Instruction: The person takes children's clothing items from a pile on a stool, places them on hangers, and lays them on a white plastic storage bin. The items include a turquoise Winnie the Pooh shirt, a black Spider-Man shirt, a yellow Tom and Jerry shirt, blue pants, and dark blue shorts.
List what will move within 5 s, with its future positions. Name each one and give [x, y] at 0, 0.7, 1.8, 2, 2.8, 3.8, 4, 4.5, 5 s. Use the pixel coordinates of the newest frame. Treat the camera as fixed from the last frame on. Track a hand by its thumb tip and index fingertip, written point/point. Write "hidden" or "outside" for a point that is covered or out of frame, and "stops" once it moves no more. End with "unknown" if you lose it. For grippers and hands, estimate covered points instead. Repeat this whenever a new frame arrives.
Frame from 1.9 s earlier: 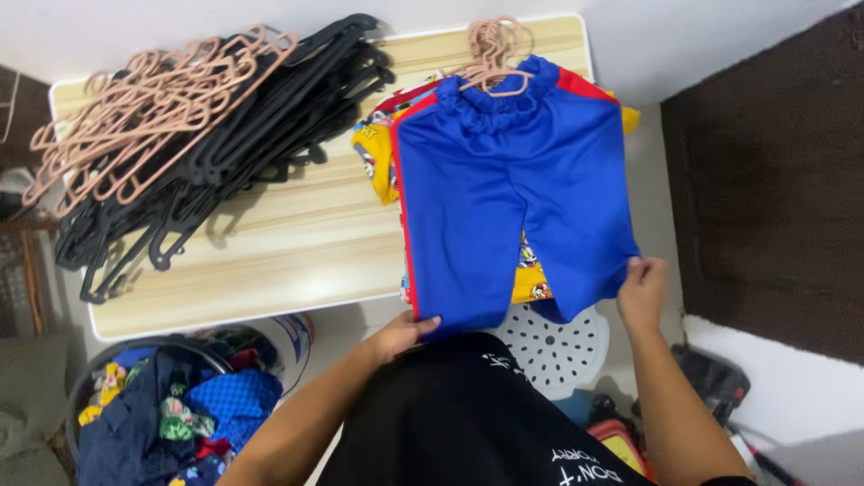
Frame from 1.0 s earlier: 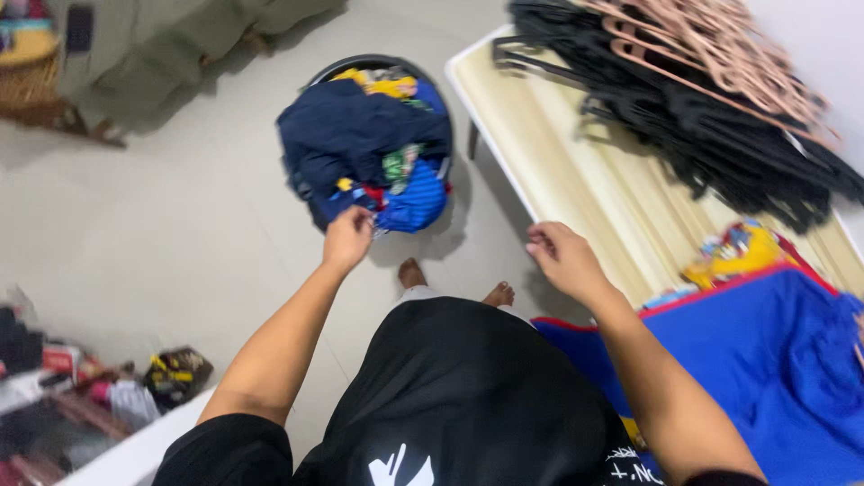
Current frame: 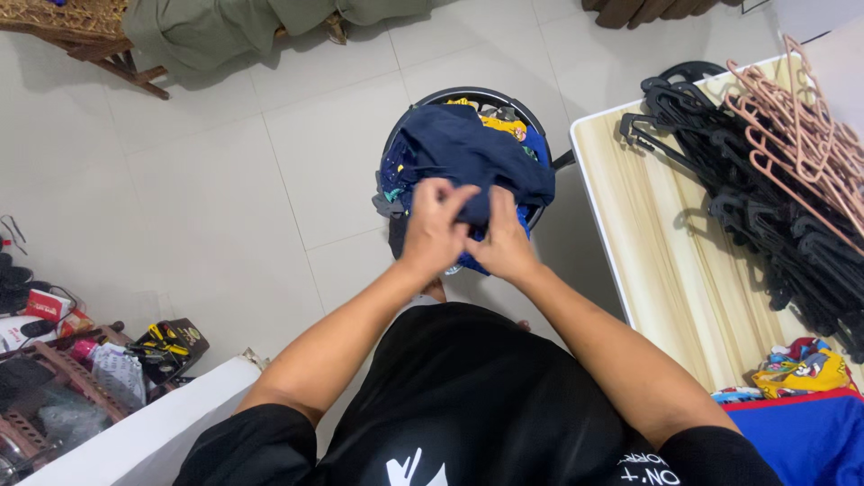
dark navy shorts: [473, 155] [739, 158] [708, 295] [674, 259] [633, 303] [647, 362] [614, 369] [605, 344] [663, 369]
pink plastic hanger: hidden hidden hidden hidden hidden hidden hidden [810, 131] [817, 108]
left hand: [459, 226]/[473, 190] [453, 226]/[453, 181] [642, 229]/[667, 190] [608, 242]/[587, 227] [584, 343]/[612, 290] [654, 416]/[697, 316] [700, 373]/[714, 278] [621, 342]/[608, 276] [613, 381]/[611, 314]
right hand: [461, 235]/[487, 184] outside [853, 309]/[766, 267] outside/[811, 256] [717, 257]/[735, 243] [736, 355]/[731, 328] [736, 358]/[722, 311] [801, 147]/[785, 157] [803, 142]/[795, 138]

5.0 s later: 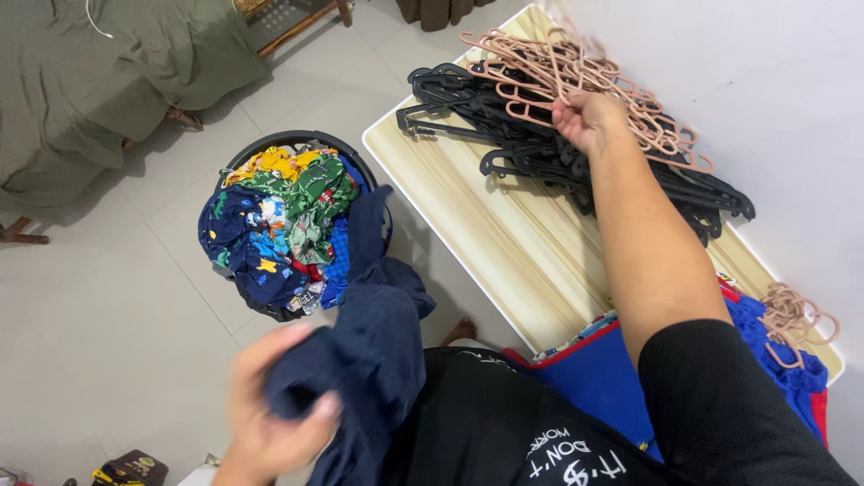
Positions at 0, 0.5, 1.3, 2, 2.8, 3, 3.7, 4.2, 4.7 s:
dark navy shorts: [358, 364] [397, 391] [451, 318] [402, 291] [408, 352] [394, 358] [262, 362] [270, 352] [252, 354]
pink plastic hanger: [564, 65] [568, 68] [590, 139] [483, 169] [403, 200] [390, 217] [431, 262] [356, 259] [337, 261]
left hand: [331, 389]/[290, 333] [396, 353]/[334, 333] [421, 267]/[406, 270] [352, 295]/[327, 301] [332, 378]/[319, 373] [324, 376]/[319, 370] [177, 363]/[173, 368] [203, 330]/[186, 328] [216, 304]/[151, 292]
right hand: [573, 95]/[566, 94] [596, 153]/[588, 118] [611, 244]/[600, 204] [463, 283]/[467, 261] [474, 301]/[462, 292] [448, 312]/[434, 251] [562, 265]/[531, 257] [482, 272]/[445, 262] [466, 271]/[430, 261]

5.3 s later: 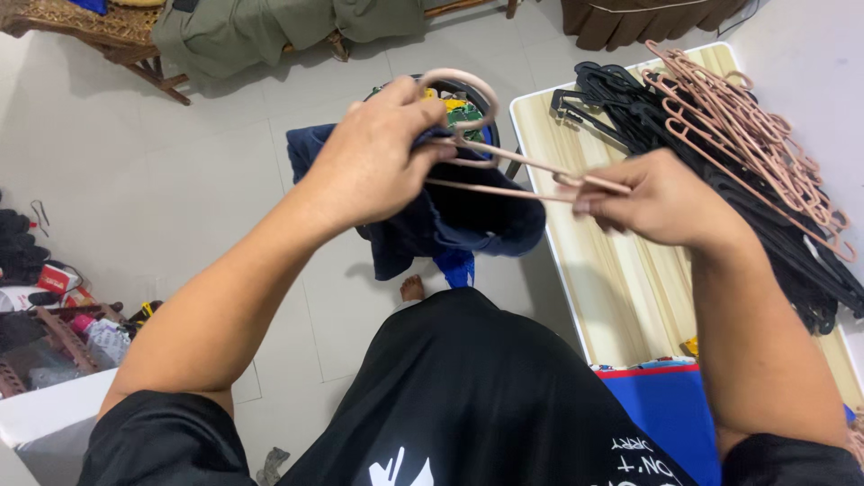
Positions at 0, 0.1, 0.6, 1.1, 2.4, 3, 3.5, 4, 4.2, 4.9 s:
dark navy shorts: [445, 203] [446, 203] [456, 181] [450, 185] [458, 213] [492, 219] [490, 224] [509, 176] [456, 202] [432, 208]
pink plastic hanger: [473, 162] [453, 149] [447, 149] [404, 183] [450, 231] [478, 237] [451, 250] [425, 248] [414, 247] [376, 244]
left hand: [450, 151]/[439, 131] [437, 135]/[432, 109] [416, 141]/[426, 124] [360, 183]/[381, 148] [438, 285]/[429, 219] [454, 324]/[421, 285] [499, 191]/[511, 149] [479, 161]/[469, 154] [465, 172]/[458, 151] [422, 167]/[408, 146]
right hand: [584, 208]/[562, 186] [606, 172]/[620, 121] [508, 166]/[532, 142] [542, 159]/[537, 131] [557, 183]/[554, 162] [570, 178]/[562, 150] [526, 165]/[521, 144] [460, 191]/[448, 171] [461, 204]/[463, 164] [481, 155]/[476, 159]

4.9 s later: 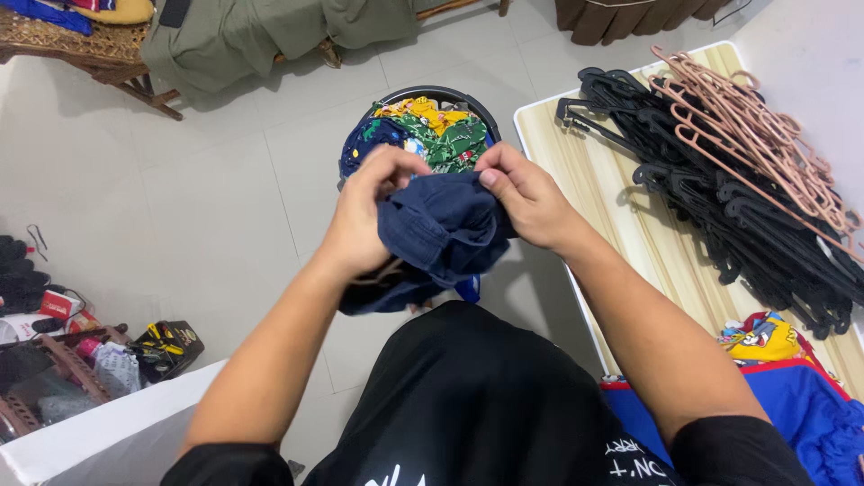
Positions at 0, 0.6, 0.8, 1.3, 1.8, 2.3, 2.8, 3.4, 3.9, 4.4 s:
dark navy shorts: [439, 232] [454, 211] [456, 218] [453, 216] [437, 214] [427, 219] [438, 218] [440, 233] [442, 239] [450, 212]
pink plastic hanger: [385, 273] [376, 171] [354, 248] [339, 274] [338, 261] [330, 268] [350, 246] [334, 272] hidden hidden
left hand: [428, 195]/[413, 175] [432, 230]/[435, 185] [430, 237]/[450, 203] [434, 241]/[439, 231] [438, 221]/[445, 194] [439, 217]/[451, 200] [443, 223]/[459, 209] [444, 239]/[461, 218] [492, 241]/[496, 214] [492, 229]/[493, 199]
right hand: [485, 174]/[480, 178] [511, 158]/[501, 162] [510, 159]/[502, 161] [515, 156]/[512, 159] [481, 196]/[487, 165] [501, 173]/[492, 164] [507, 180]/[506, 172] [505, 194]/[506, 183] [490, 229]/[483, 214] [484, 235]/[482, 230]

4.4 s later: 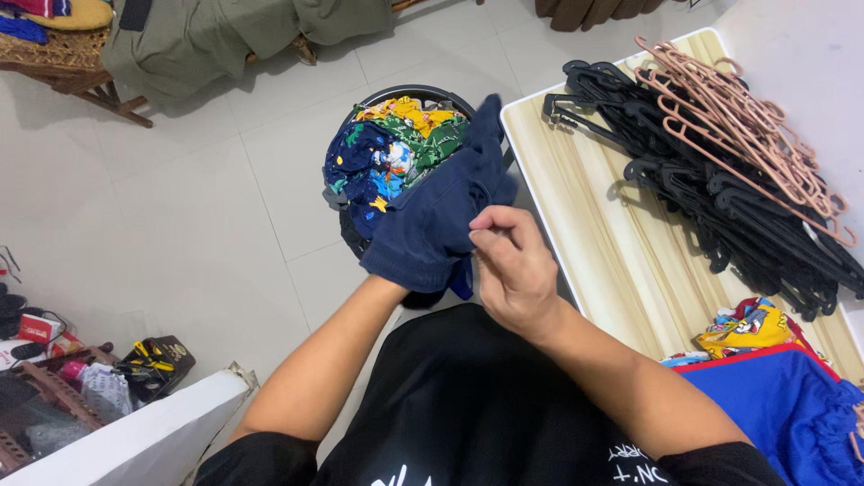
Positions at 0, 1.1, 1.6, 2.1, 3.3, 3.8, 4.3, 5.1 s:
dark navy shorts: [439, 216] [469, 198] [495, 163] [455, 209] [477, 148] [466, 126] [470, 110] [474, 118]
pink plastic hanger: hidden [423, 288] [461, 178] [463, 176] [567, 104] [550, 68] [538, 30] [565, 45]
left hand: [483, 230]/[482, 199] [479, 209]/[480, 185] [408, 178]/[425, 140] [450, 151]/[496, 112] [315, 123]/[315, 125] [307, 74]/[318, 85] [541, 210]/[536, 193] [504, 250]/[495, 183]
right hand: [475, 239]/[473, 234] [533, 146]/[547, 136] [598, 116]/[616, 107] [502, 199]/[489, 161] [576, 117]/[569, 104] [566, 72]/[561, 82] [538, 31]/[532, 47] [543, 52]/[546, 48]

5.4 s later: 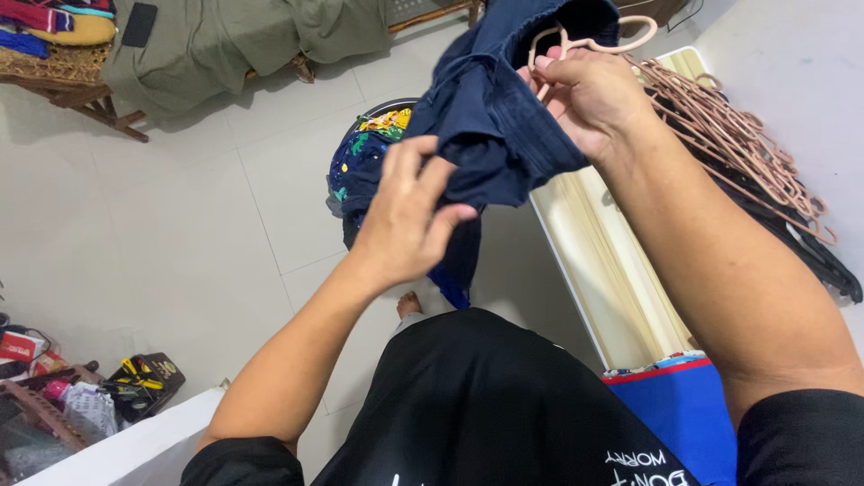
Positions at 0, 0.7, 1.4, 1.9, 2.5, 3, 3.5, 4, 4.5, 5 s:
dark navy shorts: [486, 121] [446, 147] [470, 174] [479, 174] [601, 152] [695, 190] [756, 189] [699, 149] [622, 137] [612, 144]
pink plastic hanger: [560, 57] [534, 100] [538, 106] [532, 120] [658, 129] [778, 151] [804, 131] [773, 109] [694, 90] [694, 82]
left hand: [470, 213]/[449, 170] [373, 167]/[374, 157] [405, 216]/[416, 174] [470, 196]/[439, 189] [521, 111]/[523, 64] [613, 104]/[634, 50] [743, 323]/[792, 274] [650, 203]/[650, 185] [593, 140]/[583, 126] [563, 104]/[547, 63]
right hand: [542, 59]/[545, 56] [518, 87]/[531, 92] [506, 113]/[525, 106] [485, 151]/[508, 134] [694, 167]/[664, 139] [809, 182]/[794, 180] [821, 136]/[824, 141] [741, 108]/[739, 109] [646, 97]/[666, 90] [644, 110]/[647, 100]

